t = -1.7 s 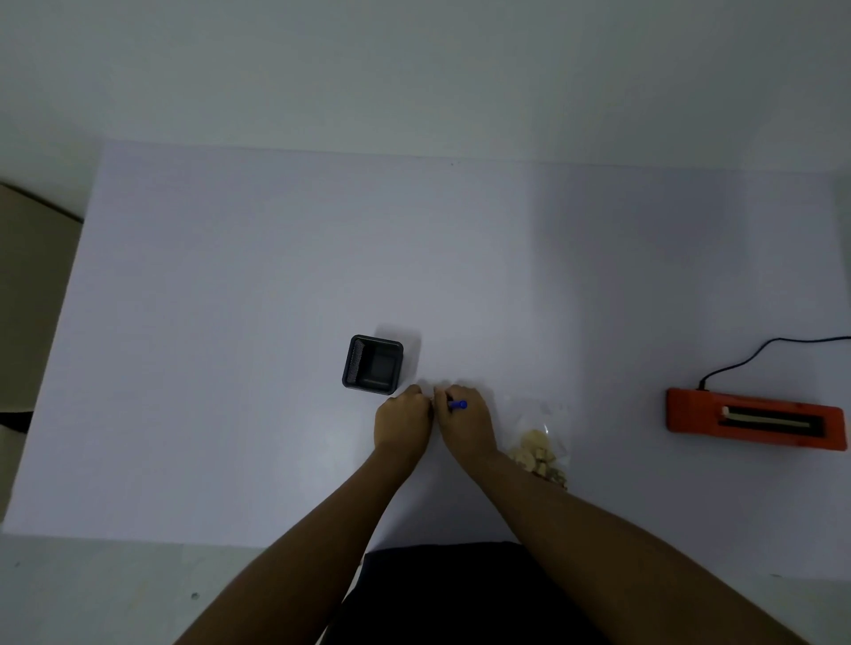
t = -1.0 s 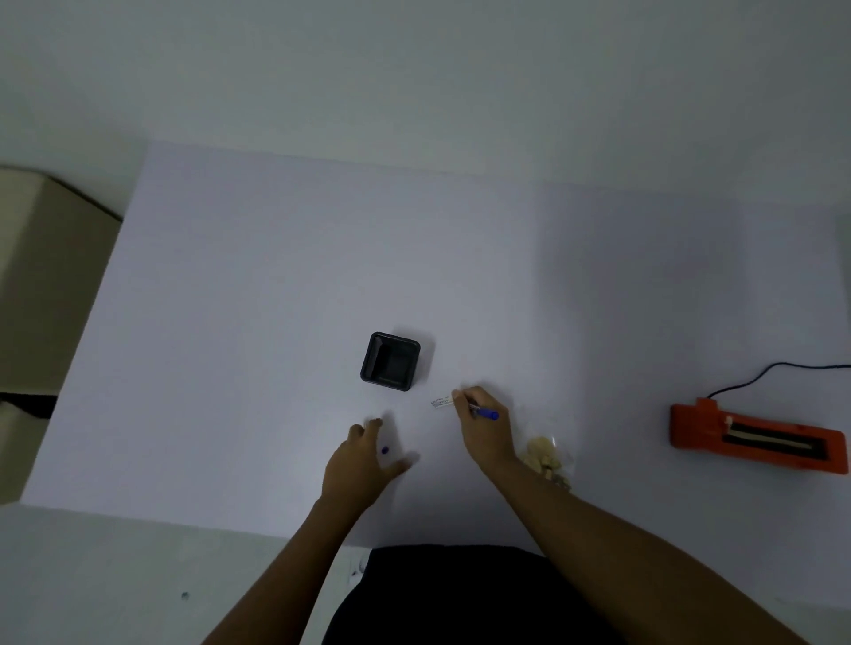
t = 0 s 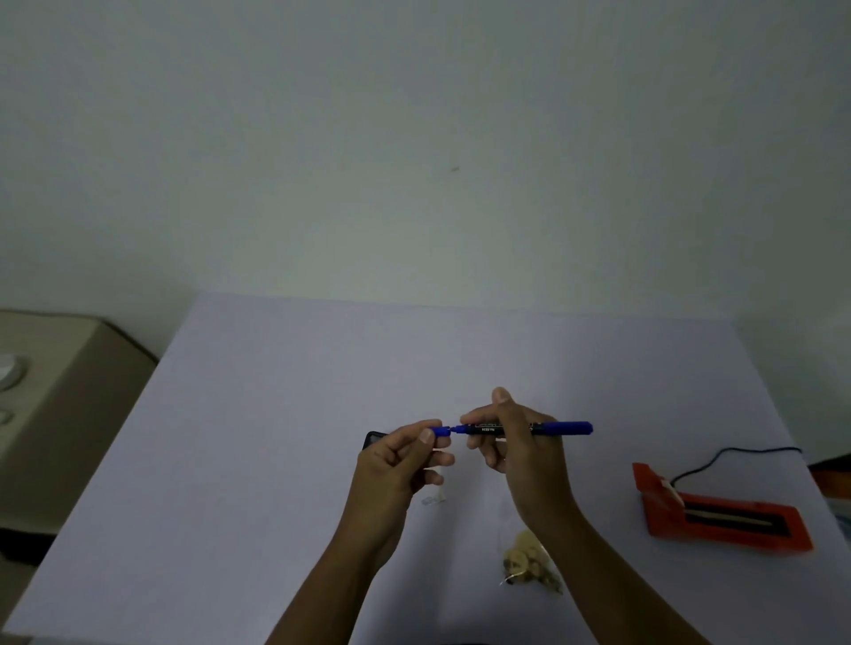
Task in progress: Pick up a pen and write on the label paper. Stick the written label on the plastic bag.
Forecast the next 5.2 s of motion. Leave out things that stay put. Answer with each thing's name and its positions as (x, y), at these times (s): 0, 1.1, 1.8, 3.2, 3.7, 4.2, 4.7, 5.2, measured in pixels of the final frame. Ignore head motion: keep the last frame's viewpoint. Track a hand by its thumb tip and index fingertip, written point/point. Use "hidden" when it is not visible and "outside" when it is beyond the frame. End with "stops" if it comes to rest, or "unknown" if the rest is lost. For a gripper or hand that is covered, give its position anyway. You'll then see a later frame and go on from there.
blue marker pen: (521, 428) (509, 410) (361, 449) (376, 361) stops
small blue pen cap: (440, 431) (446, 409) hidden hidden hidden hidden hidden hidden
small white paper label: (433, 500) (433, 500) hidden hidden hidden hidden hidden (428, 475)
left hand: (427, 435)/(442, 425) (433, 406)/(450, 415) (347, 431)/(346, 443) (442, 494)/(429, 498) (438, 489)/(429, 494) (438, 483)/(428, 490) (427, 486)/(427, 499) (415, 476)/(423, 481)
right hand: (500, 393)/(464, 420) (482, 380)/(452, 394) (411, 455)/(407, 460) (472, 516)/(457, 498) (466, 518)/(456, 494) (469, 514)/(459, 487) (451, 516)/(448, 473) (432, 505)/(443, 465)

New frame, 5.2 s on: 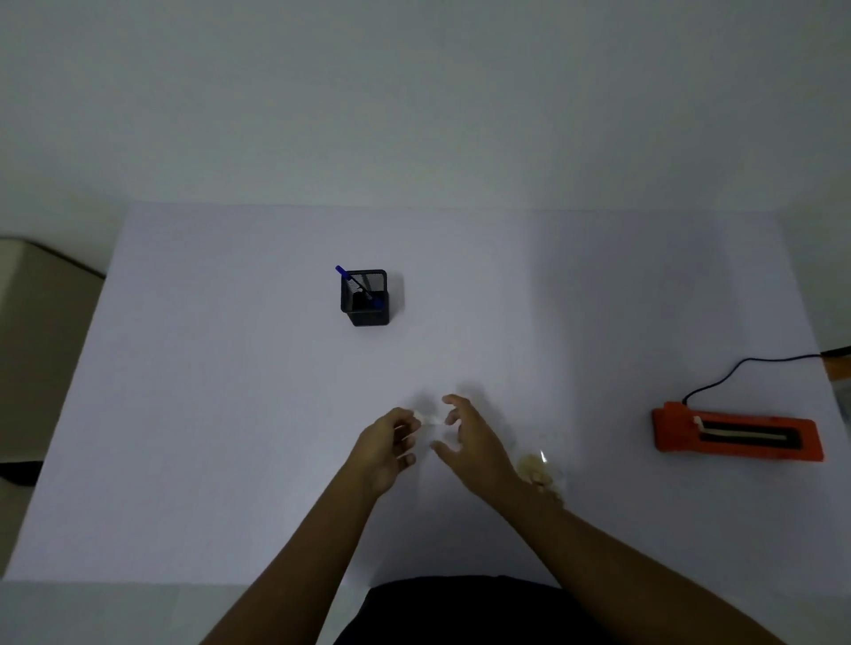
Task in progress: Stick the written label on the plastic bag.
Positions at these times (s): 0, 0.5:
small white paper label: (427, 419) (512, 455)
left hand: (412, 417)/(421, 422) (505, 449)/(506, 456)
right hand: (432, 443)/(442, 400) (519, 464)/(514, 467)

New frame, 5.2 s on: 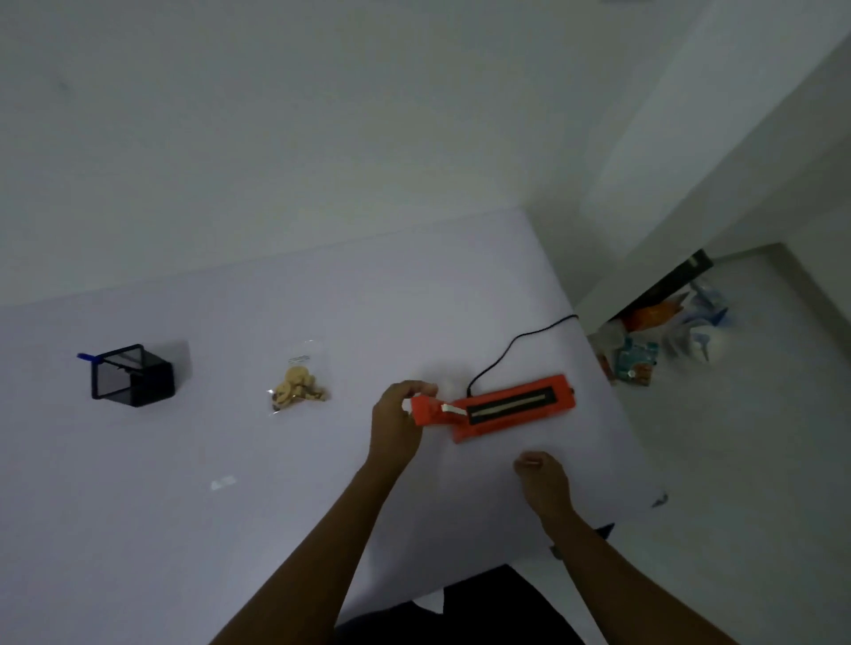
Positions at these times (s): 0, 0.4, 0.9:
orange heat sealer: (503, 407) (519, 401) (489, 363)
left hand: (425, 402)/(432, 391) (515, 387)/(459, 394) (498, 346)/(450, 367)
right hand: (518, 466)/(520, 460) (565, 422)/(581, 394) (540, 381)/(547, 350)

